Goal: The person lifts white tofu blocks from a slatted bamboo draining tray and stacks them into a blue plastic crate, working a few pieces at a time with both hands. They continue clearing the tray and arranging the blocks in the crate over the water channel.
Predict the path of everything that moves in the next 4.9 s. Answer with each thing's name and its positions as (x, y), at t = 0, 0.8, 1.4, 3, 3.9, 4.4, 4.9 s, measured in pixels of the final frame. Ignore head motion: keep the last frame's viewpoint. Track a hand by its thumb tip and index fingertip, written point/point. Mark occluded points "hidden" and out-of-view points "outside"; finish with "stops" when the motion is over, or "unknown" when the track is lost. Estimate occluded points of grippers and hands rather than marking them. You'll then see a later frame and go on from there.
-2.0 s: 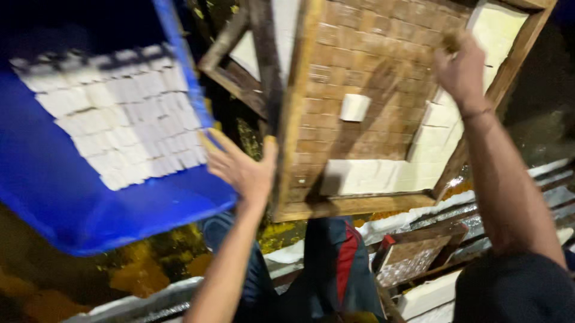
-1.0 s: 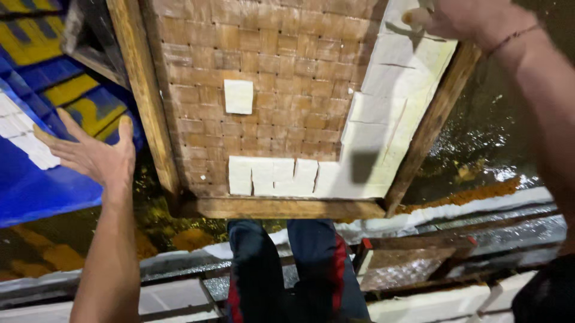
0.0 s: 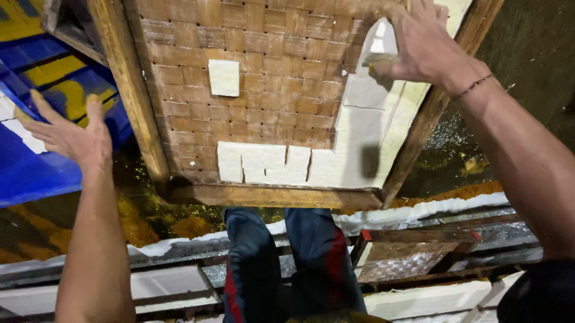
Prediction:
stack of white tofu blocks: (379, 45) (364, 84) (304, 127) (257, 150) outside outside hidden
stack of white tofu blocks: (361, 108) (361, 108) (354, 128) (346, 151) hidden hidden hidden
left hand: (93, 110)/(30, 96) (317, 96)/(304, 76) (281, 121)/(297, 98) (224, 149)/(245, 120) outside outside (69, 116)/(80, 96)
right hand: (376, 71)/(381, 11) (366, 112)/(377, 51) (348, 97)/(355, 75) (338, 165)/(337, 135) unknown

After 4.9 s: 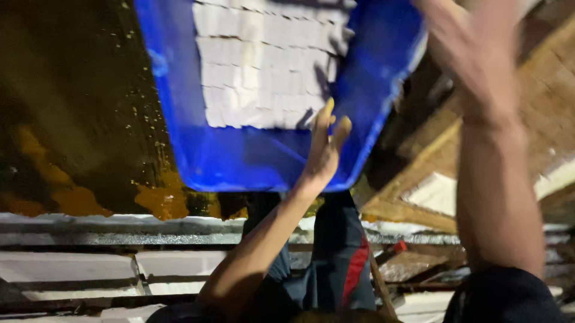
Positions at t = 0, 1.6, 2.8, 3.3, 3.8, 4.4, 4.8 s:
stack of white tofu blocks: hidden hidden hidden (568, 108) (563, 102) (552, 106) (523, 122)
left hand: (346, 126)/(328, 99) (391, 170)/(361, 137) (351, 151)/(318, 130) (296, 137)/(266, 124) (288, 138)/(262, 124) (442, 160)/(440, 143) (498, 167)/(492, 145)
right hand: (465, 28)/(471, 13) outside outside unknown

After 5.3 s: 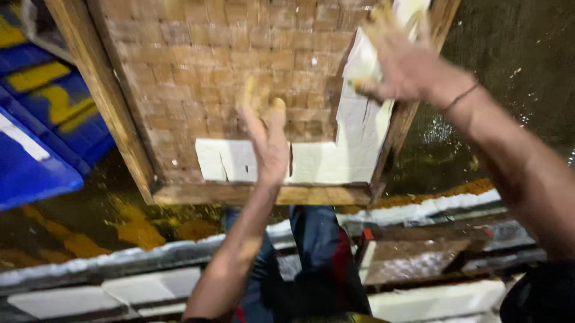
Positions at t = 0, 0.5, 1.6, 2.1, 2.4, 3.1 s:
stack of white tofu blocks: (363, 58) (371, 62) (289, 109) (286, 112) (240, 111) (55, 129)
stack of white tofu blocks: (353, 112) (353, 112) (350, 121) (351, 144) (342, 141) hidden
left hand: (279, 106)/(252, 81) (322, 93)/(319, 73) (253, 113)/(273, 91) (248, 113)/(268, 92) (176, 122)/(187, 96) outside
right hand: (355, 80)/(368, 18) (361, 96)/(376, 41) (346, 135)/(350, 107) (348, 160)/(349, 128) (330, 152)/(331, 121) (25, 24)/(21, 8)

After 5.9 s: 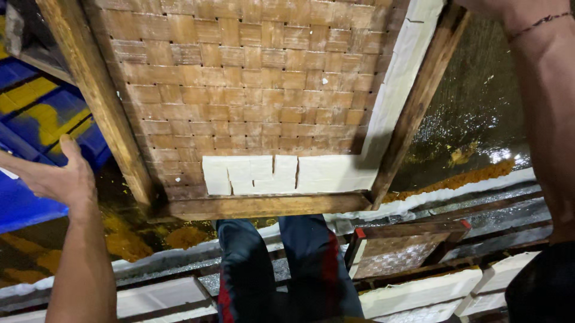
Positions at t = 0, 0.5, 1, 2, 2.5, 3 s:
stack of white tofu blocks: (422, 11) (413, 15) (407, 43) (392, 76) (345, 114) (324, 120)
left hand: (70, 152)/outside (60, 146)/outside (48, 142)/outside (295, 104)/(261, 83) (323, 106)/(340, 93) (300, 110)/(316, 98)
right hand: outside/(449, 6) (428, 13)/(442, 18) (412, 49)/(433, 38) (393, 87)/(403, 58) (385, 88)/(389, 67) (403, 82)/(409, 64)

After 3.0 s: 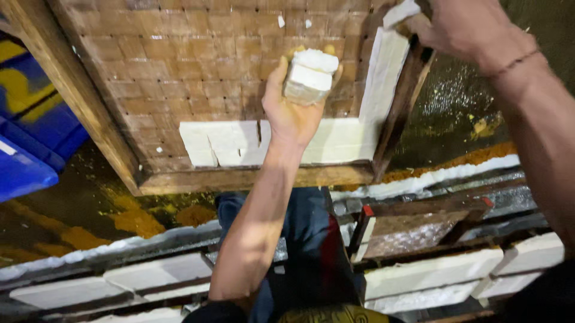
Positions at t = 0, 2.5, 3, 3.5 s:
stack of white tofu blocks: (311, 75) outside hidden hidden
left hand: (281, 63)/(299, 48) outside outside (103, 167)/(73, 137)

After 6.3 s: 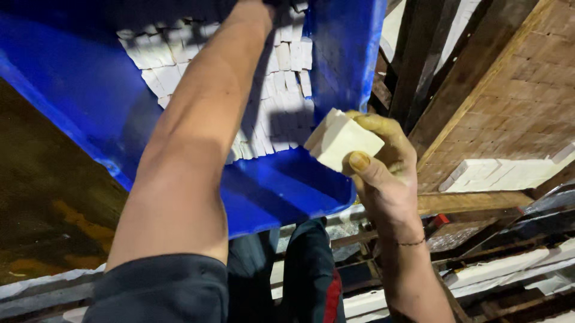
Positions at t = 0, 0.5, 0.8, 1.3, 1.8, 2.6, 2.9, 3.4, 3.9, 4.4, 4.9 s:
stack of white tofu blocks: (343, 142) outside hidden hidden hidden hidden hidden hidden hidden hidden hidden
stack of white tofu blocks: hidden hidden hidden (522, 183) (522, 183) (511, 190) (527, 203) (521, 200) (496, 202) (474, 195) (478, 200)
left hand: (298, 20)/(305, 11) (276, 17)/(277, 14) (267, 20)/(265, 18) outside (260, 131)/(198, 106) (419, 165)/(434, 132) (448, 181)/(469, 152) (464, 188)/(466, 165) (454, 169)/(461, 168) (434, 172)/(439, 156) (433, 176)/(440, 161)
right hand: (355, 156)/(359, 119) outside unknown

